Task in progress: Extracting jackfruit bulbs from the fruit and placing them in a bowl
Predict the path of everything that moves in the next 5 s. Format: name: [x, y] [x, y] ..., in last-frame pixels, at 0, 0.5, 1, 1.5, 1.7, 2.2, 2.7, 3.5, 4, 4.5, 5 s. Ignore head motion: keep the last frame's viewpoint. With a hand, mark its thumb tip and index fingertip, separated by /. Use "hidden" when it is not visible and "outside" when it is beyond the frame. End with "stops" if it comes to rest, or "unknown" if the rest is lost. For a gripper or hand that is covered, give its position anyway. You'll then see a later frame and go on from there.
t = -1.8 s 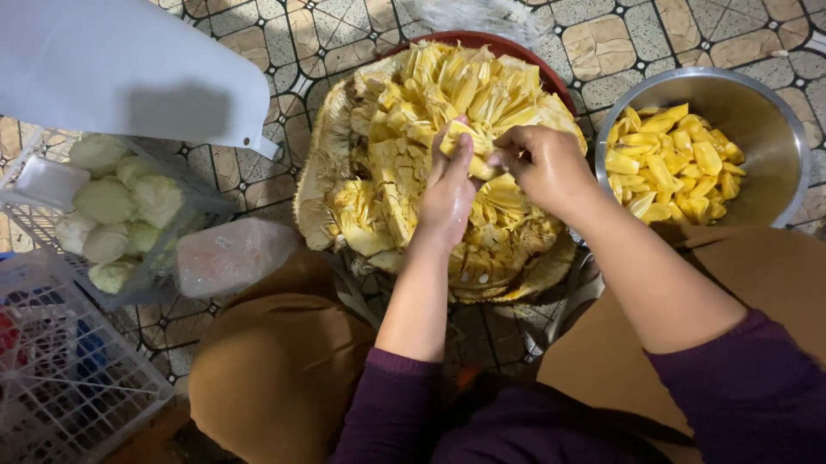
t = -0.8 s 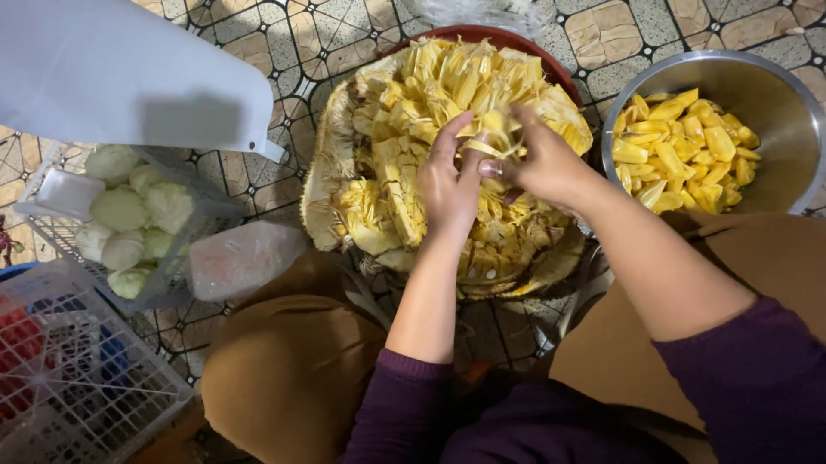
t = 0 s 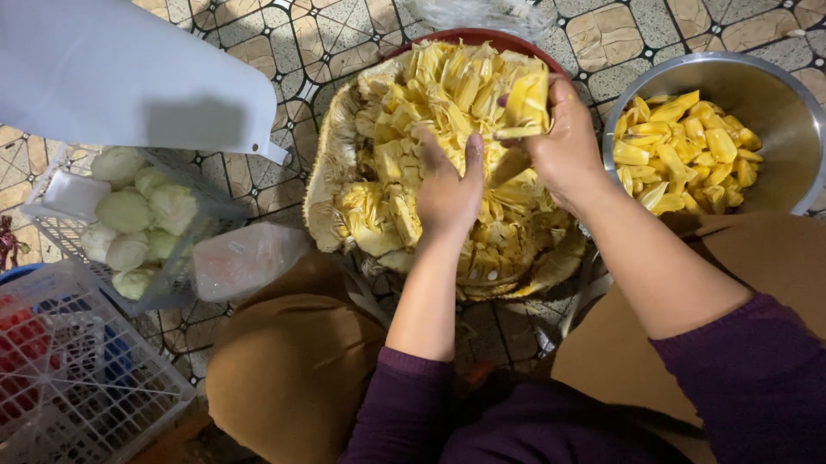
yellow jackfruit bulb with stringy fibres: [527, 103] [564, 92] [567, 90] [609, 45] [509, 119] [489, 139] [515, 145] [475, 139] [474, 142] [453, 150] [461, 132]
left hand: [477, 138]/[417, 123] [508, 134]/[496, 156] [511, 152]/[511, 154] [466, 142]/[467, 157] [486, 126]/[484, 121] [499, 140]/[490, 135] [500, 143]/[499, 134] [477, 139]/[459, 129] [480, 131]/[467, 134] [468, 145]/[470, 124] [476, 137]/[461, 112]
right hand: [510, 135]/[515, 89] [539, 105]/[560, 71] [535, 107]/[557, 81] [622, 18]/[585, 27] [506, 137]/[503, 129] [521, 129]/[508, 132] [565, 86]/[553, 88] [509, 136]/[506, 115] [507, 153]/[498, 127] [570, 103]/[551, 94] [478, 170]/[486, 160]

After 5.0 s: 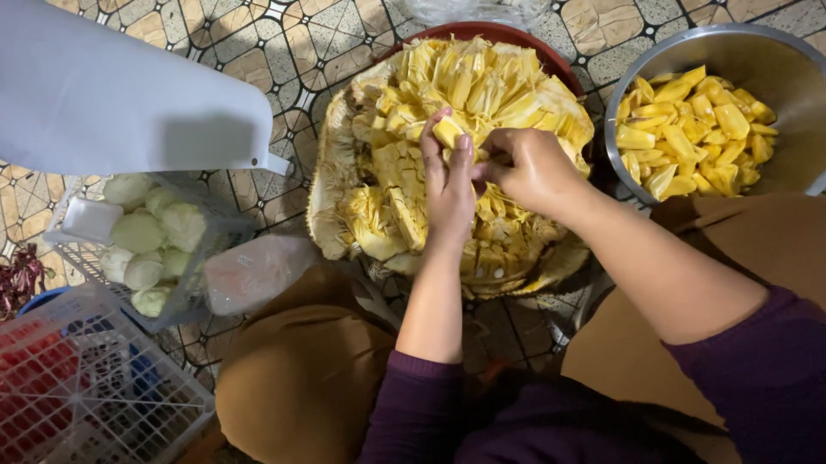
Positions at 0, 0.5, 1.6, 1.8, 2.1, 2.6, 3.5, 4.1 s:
yellow jackfruit bulb with stringy fibres: [452, 134] [475, 160] [647, 125] hidden hidden hidden hidden hidden
left hand: [465, 139]/[450, 114] [481, 150]/[478, 123] [426, 136]/[416, 128] [400, 158]/[397, 153] [432, 179]/[389, 166] [442, 188]/[392, 173] [439, 183]/[393, 169] [444, 172]/[396, 167]
right hand: [473, 171]/[480, 160] [574, 80]/[566, 79] [625, 102]/[636, 82] [670, 115]/[670, 104] [507, 184]/[526, 181] [465, 123]/[464, 101] [443, 133]/[466, 106] [470, 108]/[477, 104]

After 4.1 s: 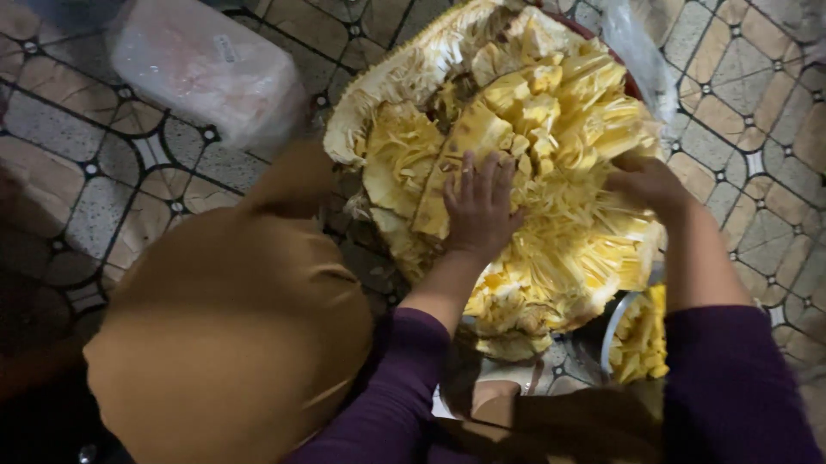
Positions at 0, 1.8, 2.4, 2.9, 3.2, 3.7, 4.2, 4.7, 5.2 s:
plump yellow jackfruit bulb: hidden hidden [730, 308] [634, 326] [609, 354] [652, 373] [635, 328] [608, 327] [650, 291]
left hand: [530, 205]/[508, 160] [528, 210]/[519, 158] [592, 216]/[560, 163] [670, 296]/[670, 308] outside/[638, 353] outside/[667, 420] [715, 416]/[652, 325] [683, 340]/[619, 270] [676, 296]/[653, 266]
right hand: [607, 180]/[604, 177] [605, 173]/[608, 159] [769, 290]/[713, 275] [689, 310]/[655, 297] [638, 315]/[613, 311] [671, 334]/[654, 331] [671, 325]/[662, 313] [641, 321]/[650, 294] [639, 347]/[672, 306]

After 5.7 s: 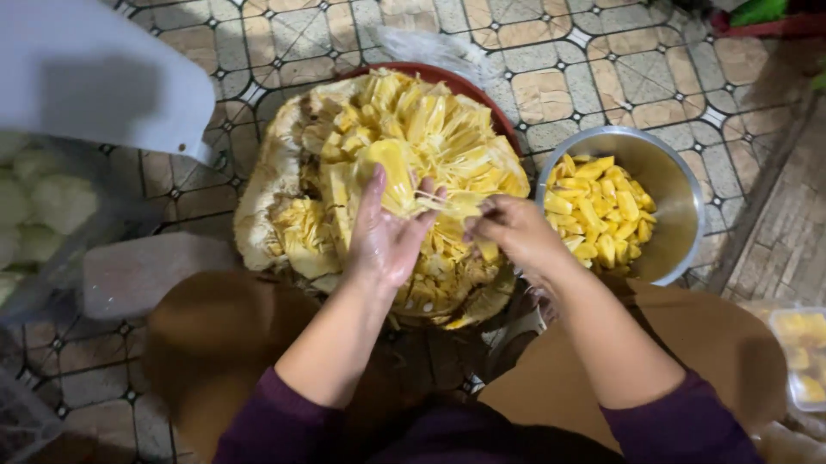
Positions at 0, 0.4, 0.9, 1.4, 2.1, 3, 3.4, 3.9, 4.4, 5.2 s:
plump yellow jackfruit bulb: [388, 177] [458, 218] [438, 216] [448, 249] [448, 222] [480, 200] [471, 184] [449, 208] [454, 211] [456, 204]
left hand: [382, 172]/[385, 169] [476, 215]/[470, 196] [430, 208]/[450, 198] [448, 263]/[482, 225] [443, 211]/[450, 201] [463, 218]/[440, 190] [449, 196]/[448, 196] [442, 220]/[428, 196] [460, 237]/[433, 198] [441, 223]/[430, 201]
right hand: [470, 225]/[473, 215] [495, 216]/[494, 202] [482, 213]/[488, 209] [519, 179]/[518, 175] [559, 196]/[563, 174] [473, 221]/[481, 182] [471, 201]/[487, 176] [459, 213]/[454, 201] [479, 202]/[463, 195] [458, 223]/[475, 194]

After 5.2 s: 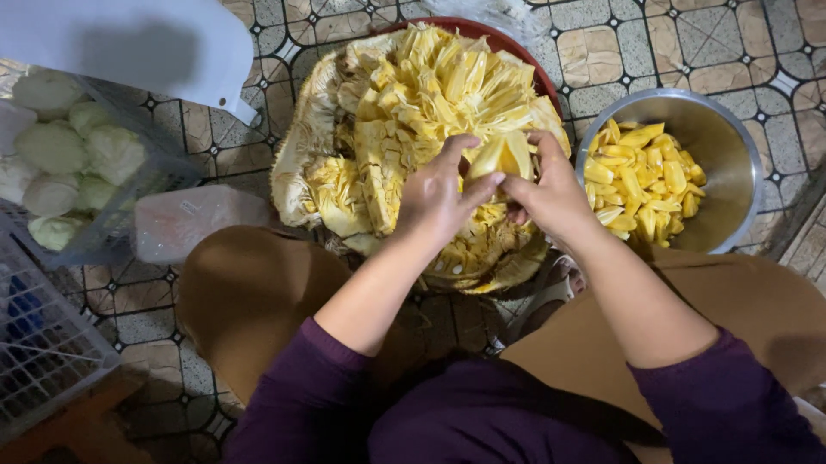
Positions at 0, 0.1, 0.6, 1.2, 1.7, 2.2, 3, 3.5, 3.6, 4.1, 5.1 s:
plump yellow jackfruit bulb: [499, 157] [494, 159] [479, 178] [431, 134] hidden hidden hidden [437, 166] [452, 165] [394, 133] [474, 148]
plump yellow jackfruit bulb: hidden hidden [508, 171] [539, 212] [494, 178] hidden hidden hidden hidden hidden hidden
left hand: [485, 174]/[473, 152] [486, 180]/[472, 155] [470, 216]/[468, 177] [449, 133]/[440, 126] [434, 138]/[448, 145] [489, 223]/[490, 220] [465, 157]/[474, 151] [460, 132]/[476, 112] [475, 136]/[486, 116] [370, 95]/[388, 82] [483, 153]/[472, 122]
right hand: [500, 177]/[519, 149] [495, 177]/[515, 142] [503, 198]/[501, 163] [523, 222]/[510, 180] [515, 174]/[503, 137] [508, 173]/[500, 175] [456, 295]/[473, 298] [501, 195]/[517, 166] [490, 177]/[502, 140] [464, 201]/[448, 179] [498, 153]/[495, 144]

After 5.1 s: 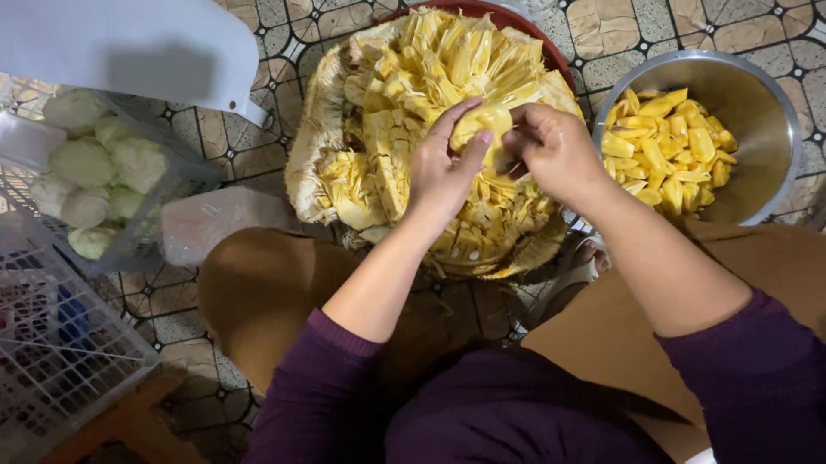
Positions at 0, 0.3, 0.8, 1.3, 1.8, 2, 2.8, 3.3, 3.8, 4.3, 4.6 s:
plump yellow jackfruit bulb: [481, 129] [478, 138] [484, 138] [449, 123] [470, 142] [479, 152] [745, 191] stops
plump yellow jackfruit bulb: hidden hidden hidden hidden hidden hidden hidden hidden hidden [615, 175] [497, 143]
left hand: [491, 133]/[478, 103] [487, 147]/[483, 119] [485, 144]/[489, 120] [439, 126]/[433, 95] [460, 161]/[464, 115] [463, 134]/[479, 133] [505, 190]/[475, 147] [516, 207]/[490, 166] [511, 202]/[484, 168] [542, 197]/[529, 165] [449, 127]/[509, 133]
right hand: [509, 133]/[505, 124] [508, 133]/[501, 132] [526, 116]/[521, 123] [576, 91]/[563, 90] [475, 154]/[468, 123] [493, 165]/[481, 141] [549, 263]/[553, 267] [517, 269]/[516, 268] [519, 281]/[520, 283] [612, 182]/[619, 166] [483, 168]/[497, 122]

